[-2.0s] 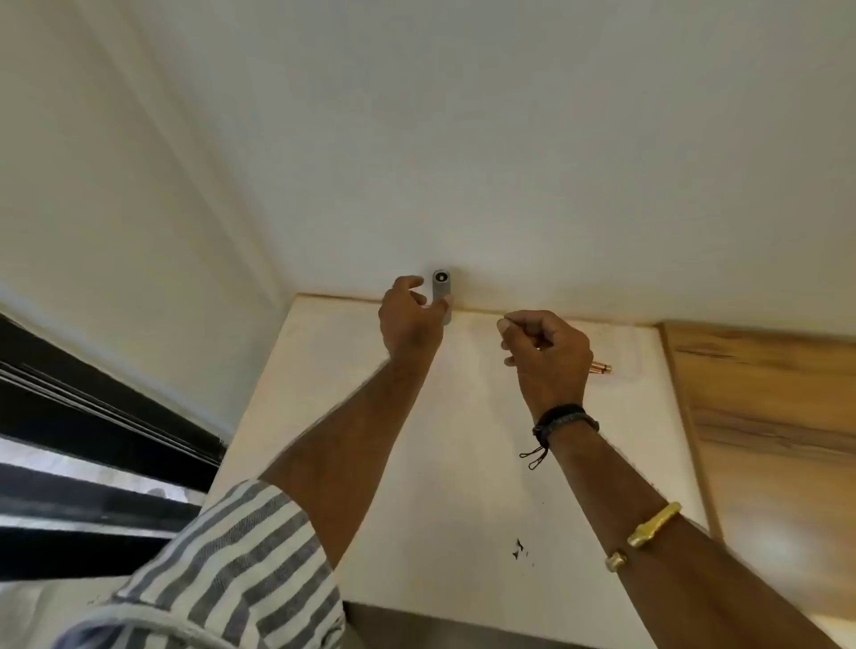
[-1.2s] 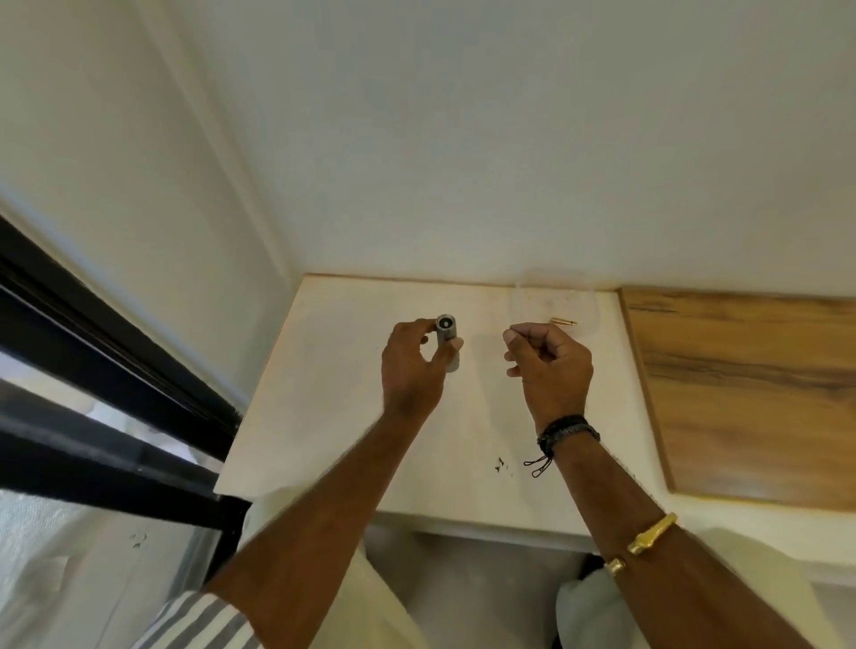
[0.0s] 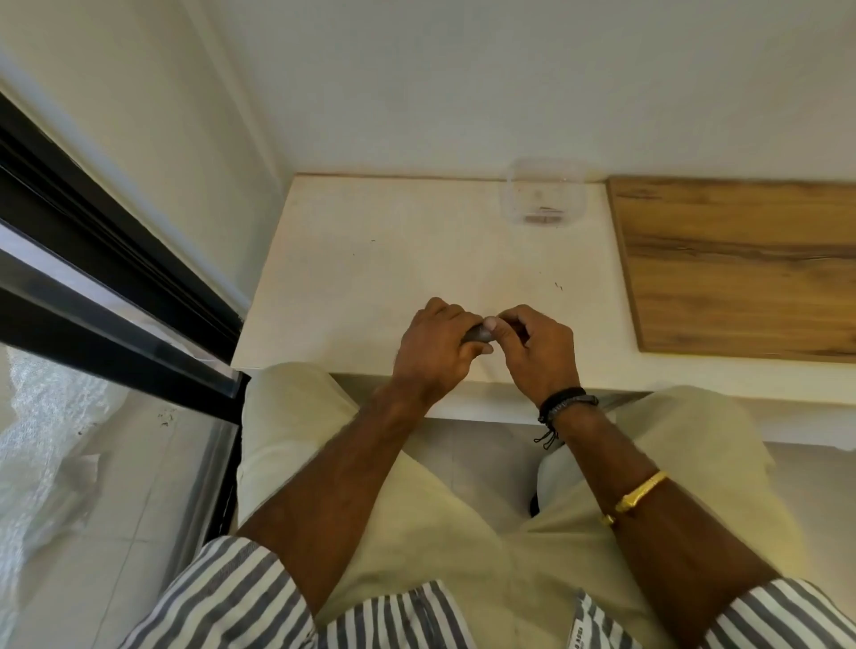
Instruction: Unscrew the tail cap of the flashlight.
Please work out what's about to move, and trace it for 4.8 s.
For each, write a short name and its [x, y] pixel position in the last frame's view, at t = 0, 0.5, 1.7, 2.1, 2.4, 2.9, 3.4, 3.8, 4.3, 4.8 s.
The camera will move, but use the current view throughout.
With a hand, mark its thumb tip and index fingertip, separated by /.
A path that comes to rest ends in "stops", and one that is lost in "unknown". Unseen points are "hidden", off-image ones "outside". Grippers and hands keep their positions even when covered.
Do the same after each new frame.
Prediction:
silver flashlight body: [472, 333] [471, 333] [469, 345] [471, 345] [473, 347] [475, 348] [476, 348] [477, 351] [475, 348] [474, 338]
flashlight tail cap: [491, 327] [488, 329] [485, 344] [488, 344] [493, 346] [495, 347] [496, 346] [494, 349] [493, 344] [516, 331]
right hand: [492, 315]/[495, 324] [491, 322]/[498, 316] [488, 336]/[492, 329] [487, 339]/[495, 316] [499, 354]/[491, 334] [501, 354]/[495, 336] [500, 352]/[495, 336] [495, 344]/[498, 333] [487, 348]/[493, 324] [515, 339]/[519, 311]

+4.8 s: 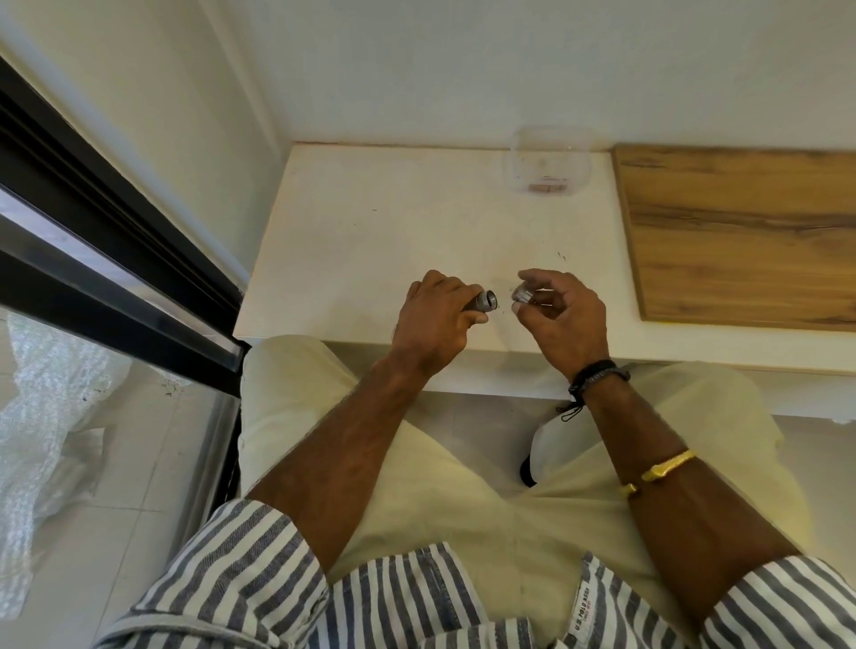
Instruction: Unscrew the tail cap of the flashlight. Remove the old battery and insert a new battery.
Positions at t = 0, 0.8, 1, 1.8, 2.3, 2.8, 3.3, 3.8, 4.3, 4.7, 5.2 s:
silver flashlight body: [479, 302] [474, 287] [474, 289] [495, 306] [456, 270] [447, 274] stops
flashlight tail cap: [522, 294] [556, 289] stops
black battery holder: hidden hidden hidden [507, 312] [516, 293] [513, 292] [513, 291] [503, 299] [493, 310] stops
left hand: [481, 309]/[477, 295] [470, 294]/[473, 284] [470, 299]/[474, 286] [471, 305]/[491, 289] [457, 279]/[459, 263] [446, 279]/[445, 258] [459, 267]/[429, 233] [490, 299]/[486, 277] [492, 315]/[495, 291] [493, 322]/[500, 303] [497, 313]/[496, 292]
right hand: [520, 304]/[524, 276] [554, 292]/[563, 285] [551, 292]/[564, 279] [510, 304]/[499, 301] [529, 295]/[524, 290] [528, 297]/[522, 289] [527, 296]/[523, 287] [518, 304]/[511, 296] [504, 314]/[501, 312] [505, 323]/[504, 319] [507, 310]/[505, 311]

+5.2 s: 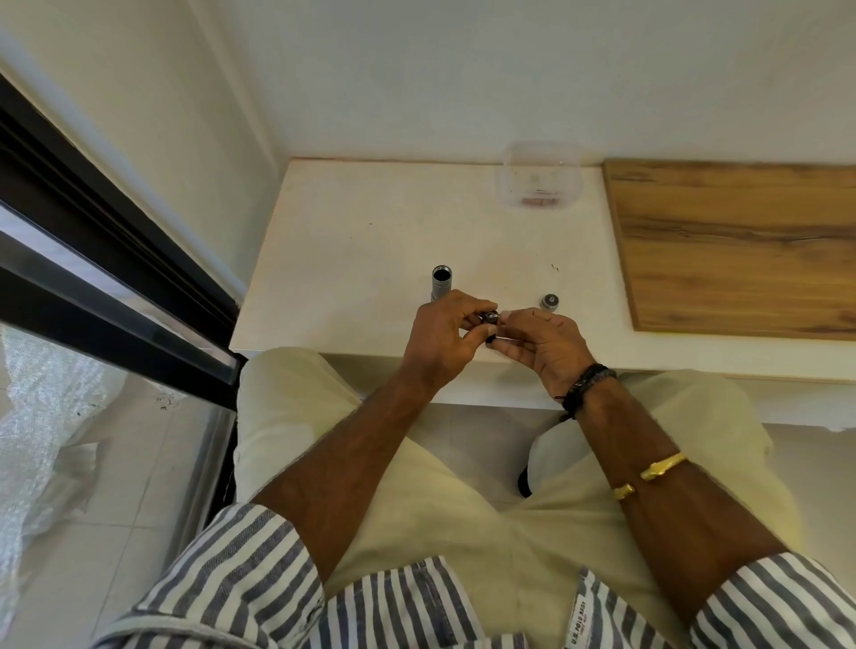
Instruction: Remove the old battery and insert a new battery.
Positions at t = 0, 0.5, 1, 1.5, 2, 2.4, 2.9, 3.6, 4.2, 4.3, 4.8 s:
grey battery with orange end: hidden [497, 320] [572, 287] [557, 296] stops
orange and copper battery: hidden hidden hidden [488, 316] [489, 321] [486, 325] [488, 332] [498, 311] [566, 298] stops
left hand: [491, 324]/[490, 303] [483, 316]/[482, 299] [480, 321]/[488, 311] [480, 311]/[490, 307] [479, 308]/[495, 307] [477, 309]/[486, 315] [479, 317]/[481, 324] [472, 315]/[478, 318] [474, 324]/[490, 313] [478, 319]/[492, 315] [482, 319]/[492, 307]
right hand: [501, 322]/[500, 323] [512, 312]/[502, 310] [585, 285]/[586, 289] [558, 306]/[562, 301] [549, 297]/[550, 286] [497, 335]/[491, 319] [493, 347]/[489, 331] [509, 318]/[509, 310] [568, 305]/[572, 302] [567, 307]/[569, 303] [541, 308]/[538, 302]

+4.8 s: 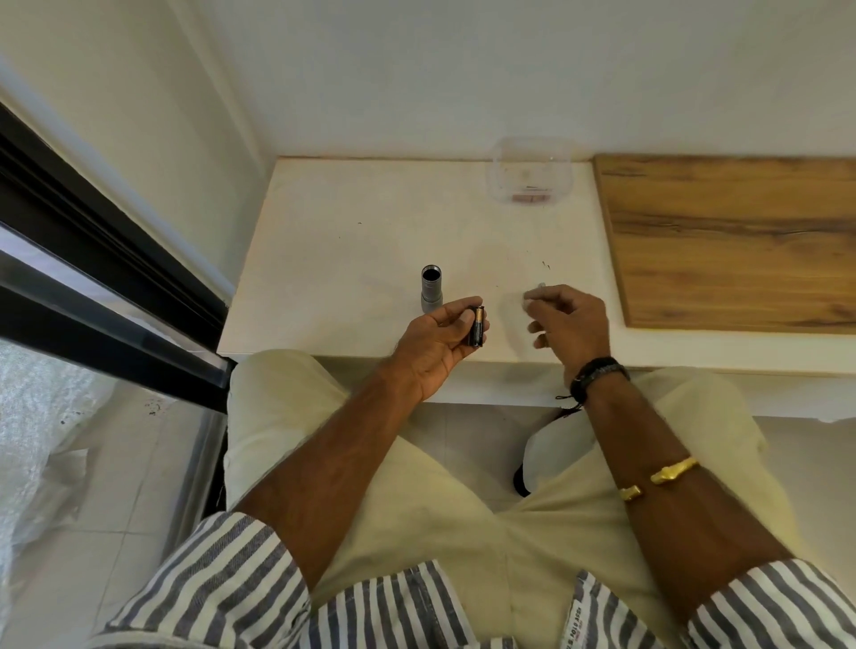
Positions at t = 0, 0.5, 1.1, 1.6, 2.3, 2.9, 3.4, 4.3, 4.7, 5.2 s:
black battery holder: [476, 327] [480, 329] [483, 335] [488, 335] [493, 327] [498, 319] [495, 305] [497, 295] [497, 294] [499, 303]
black and copper battery: [479, 324] [483, 326] [489, 328] [495, 326] [560, 285] [561, 299] stops
copper-coloured battery: hidden hidden hidden hidden hidden hidden hidden hidden [530, 175] [525, 215]
left hand: [471, 318]/[481, 306] [473, 326]/[477, 306] [481, 330]/[483, 310] [485, 326]/[486, 310] [484, 320]/[489, 314] [488, 315]/[494, 307] [486, 301]/[491, 292] [487, 289]/[494, 282] [486, 289]/[491, 279] [490, 298]/[495, 287]
right hand: [529, 306]/[526, 300] [485, 322]/[488, 322] [490, 332]/[489, 327] [495, 329]/[498, 319] [564, 293]/[569, 287] [563, 305]/[568, 299] [562, 285]/[564, 274] [546, 167]/[545, 171] [539, 175]/[529, 173] [522, 221]/[522, 211]

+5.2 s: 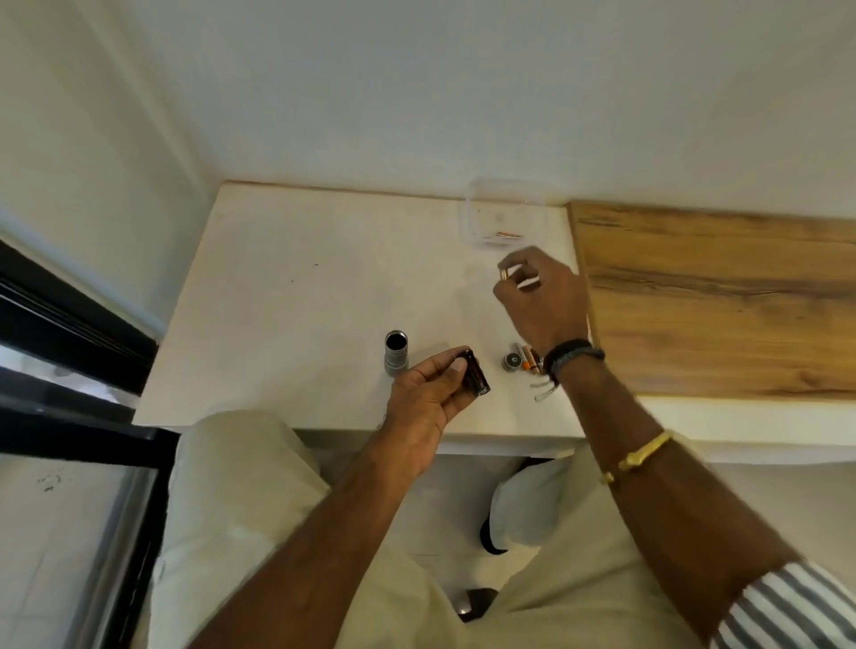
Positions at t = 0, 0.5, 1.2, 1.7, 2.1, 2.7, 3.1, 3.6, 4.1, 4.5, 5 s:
black battery holder: [473, 373] [456, 388] [465, 412] [457, 408] [465, 404] [471, 379] stops
copper-coloured battery: [504, 276] [486, 377] [474, 400] [463, 406] [467, 407] hidden hidden hidden hidden hidden hidden
left hand: [464, 368]/[469, 355] [449, 381]/[453, 367] [460, 403]/[462, 386] [453, 398]/[455, 384] [459, 392]/[465, 379] [462, 372]/[469, 361] [462, 371]/[468, 358] [467, 371]/[478, 355] stops
right hand: [501, 283]/[501, 270] [495, 380]/[496, 375] [481, 392]/[484, 380] [469, 396]/[467, 385] [475, 393]/[478, 382] [511, 308]/[514, 299] [523, 229]/[520, 224] [514, 226]/[519, 218] stops

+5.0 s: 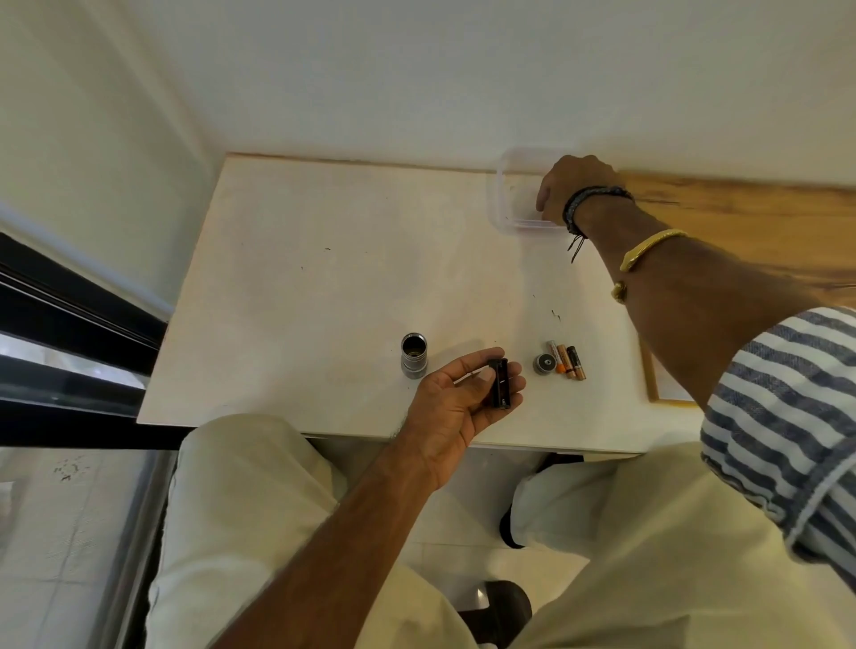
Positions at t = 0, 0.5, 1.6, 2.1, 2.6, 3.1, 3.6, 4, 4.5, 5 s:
black battery holder: [498, 383] [493, 384] [497, 416] [494, 417] [489, 388] [486, 375] [495, 375] [494, 376] [481, 391] [475, 402]
copper-coloured battery: hidden [551, 172] [512, 422] [500, 417] [494, 388] [486, 375] [491, 373] hidden hidden hidden
copper-coloured battery: hidden [529, 233] [529, 233] [529, 233] [529, 233] [529, 233] [527, 226] [526, 219] [521, 375] [507, 424]
left hand: [487, 377]/[502, 356] [484, 374]/[496, 355] [494, 411]/[495, 387] [491, 409]/[491, 389] [493, 385]/[488, 366] [484, 371]/[487, 362] [490, 370]/[499, 358] [487, 375]/[494, 351] [472, 393]/[483, 369] [467, 406]/[479, 380]
right hand: [554, 199]/[552, 196] [550, 186]/[544, 173] [520, 407]/[525, 396] [513, 415]/[508, 401] [536, 367]/[528, 354] [553, 195]/[550, 192] [535, 210]/[527, 217] [529, 223]/[516, 199] [530, 388]/[534, 352] [520, 427]/[512, 406]

